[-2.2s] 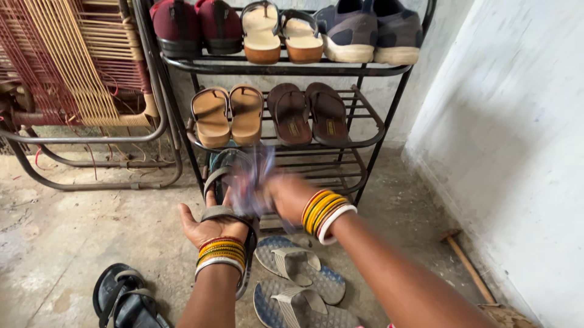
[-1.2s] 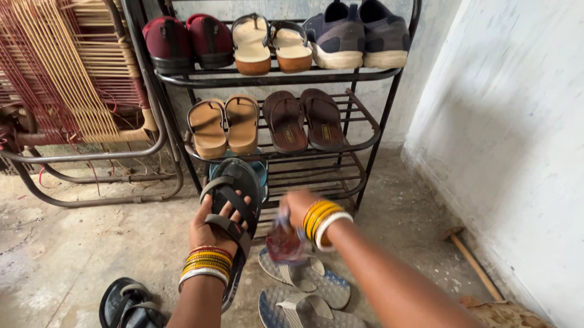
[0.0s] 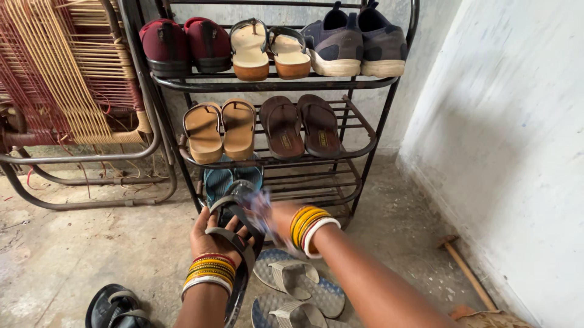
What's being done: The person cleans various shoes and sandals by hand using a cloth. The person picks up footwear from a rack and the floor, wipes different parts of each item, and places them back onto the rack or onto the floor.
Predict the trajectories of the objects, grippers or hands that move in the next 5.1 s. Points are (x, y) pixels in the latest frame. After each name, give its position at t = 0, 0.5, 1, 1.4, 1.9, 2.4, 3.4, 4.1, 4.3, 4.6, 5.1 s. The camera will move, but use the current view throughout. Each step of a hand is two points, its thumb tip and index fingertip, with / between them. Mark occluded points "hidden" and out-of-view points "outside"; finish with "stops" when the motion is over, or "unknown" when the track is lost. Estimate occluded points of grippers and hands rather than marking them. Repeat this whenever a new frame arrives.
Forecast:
black sandal with grey straps: (234, 241) (235, 245) (232, 244) (230, 243) (231, 240) (229, 234) (199, 220) (210, 230) (206, 238) (221, 243) (230, 236)
multicolored patterned cloth: (261, 214) (286, 254) (281, 248) (291, 260) (283, 254) (277, 241) (241, 213) (267, 185) (287, 218) (259, 162) (249, 157)
left hand: (205, 207)/(217, 206) (198, 213)/(214, 210) (194, 212)/(212, 208) (191, 211)/(212, 206) (194, 208)/(212, 206) (207, 202)/(221, 200) (258, 233)/(249, 233) (256, 239)/(248, 231) (250, 228)/(244, 224) (235, 214)/(237, 213) (193, 217)/(214, 207)
right hand: (266, 201)/(265, 198) (280, 236)/(281, 234) (287, 232)/(285, 229) (280, 246)/(280, 245) (282, 246)/(282, 245) (284, 233)/(280, 228) (260, 207)/(244, 204) (287, 186)/(274, 178) (294, 219)/(289, 212) (284, 177)/(274, 166) (277, 186)/(262, 174)

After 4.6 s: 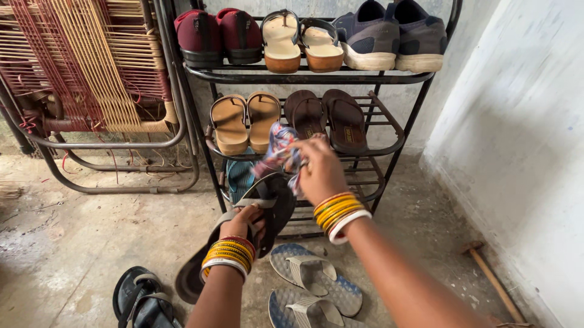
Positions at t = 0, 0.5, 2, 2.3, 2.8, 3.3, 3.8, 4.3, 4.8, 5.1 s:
black sandal with grey straps: (239, 233) (248, 228) (239, 226) (238, 226) (239, 226) (243, 227) (241, 226) (237, 224) (248, 217) (258, 220)
multicolored patterned cloth: (280, 155) (271, 149) (295, 242) (238, 207) (273, 223) (285, 230) (295, 243) (292, 244) (281, 233) (282, 217)
left hand: (254, 206)/(255, 205) (213, 207)/(233, 198) (191, 213)/(219, 199) (191, 211)/(220, 193) (192, 212)/(220, 196) (197, 210)/(225, 195) (194, 210)/(223, 194) (189, 209)/(217, 196) (216, 192)/(245, 187) (256, 198)/(265, 216)
right hand: (306, 172)/(296, 160) (297, 180)/(283, 167) (295, 226)/(283, 222) (269, 209)/(251, 206) (289, 203)/(274, 198) (291, 212)/(285, 211) (292, 223)/(284, 219) (293, 235)/(284, 233) (261, 231)/(267, 213) (269, 209)/(276, 195)

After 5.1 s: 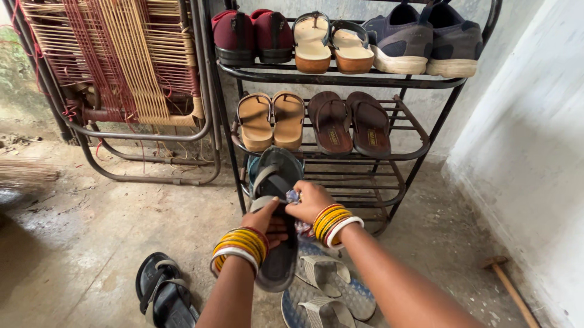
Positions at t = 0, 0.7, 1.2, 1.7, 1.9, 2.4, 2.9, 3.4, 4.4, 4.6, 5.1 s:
black sandal with grey straps: (276, 219) (275, 222) (253, 232) (257, 235) (261, 230) (259, 235) (257, 243) (249, 218) (264, 230) (264, 233) (277, 225)
multicolored patterned cloth: (299, 217) (286, 207) (315, 216) (315, 213) (285, 234) (309, 207) (295, 187) (287, 164) (284, 173) (305, 237) (293, 245)
left hand: (275, 196)/(282, 215) (273, 216)/(265, 203) (249, 220)/(241, 211) (257, 221)/(243, 213) (260, 219)/(246, 208) (252, 217)/(244, 222) (249, 218)/(252, 227) (252, 216)/(256, 194) (264, 219)/(273, 203) (264, 217)/(271, 202) (262, 218)/(259, 225)
right hand: (287, 209)/(294, 195) (286, 209)/(278, 194) (328, 216)/(315, 211) (319, 215)/(306, 208) (286, 230)/(270, 224) (324, 200)/(311, 195) (317, 197)/(296, 186) (312, 182)/(294, 172) (306, 196)/(286, 180) (290, 228)/(280, 214) (288, 217)/(286, 218)

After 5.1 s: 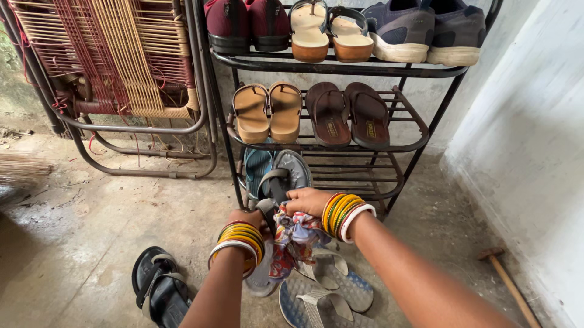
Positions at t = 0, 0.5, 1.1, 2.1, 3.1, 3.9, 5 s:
black sandal with grey straps: (276, 219) (274, 202) (268, 203) (249, 219) (225, 207) (266, 194) (259, 210)
multicolored patterned cloth: (292, 239) (290, 236) (293, 242) (298, 236) (302, 185) (212, 141) (362, 204)
left hand: (261, 212)/(257, 219) (218, 187)/(261, 187) (223, 186)/(250, 186) (205, 203)/(236, 201) (268, 196)/(262, 190) (301, 219)/(293, 202) (289, 192)/(284, 193)
right hand: (287, 211)/(284, 212) (289, 210)/(286, 209) (294, 221)/(289, 213) (298, 216)/(281, 213) (296, 163)/(279, 167) (251, 134)/(223, 134) (361, 179)/(340, 177)

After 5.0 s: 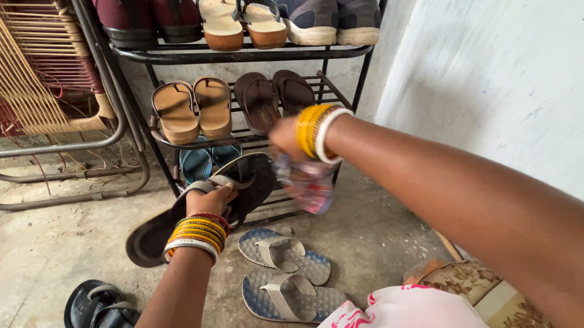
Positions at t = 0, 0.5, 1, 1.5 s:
black sandal with grey straps: (203, 208) (220, 198) (215, 197) (214, 199)
multicolored patterned cloth: (303, 180) (313, 195) (245, 182) (212, 148)
left hand: (232, 183)/(227, 186) (174, 172)/(207, 165) (153, 181)/(181, 161) (158, 180)/(194, 161)
right hand: (298, 157)/(279, 158) (312, 179)/(293, 178) (261, 178)/(240, 182) (237, 143)/(211, 132)

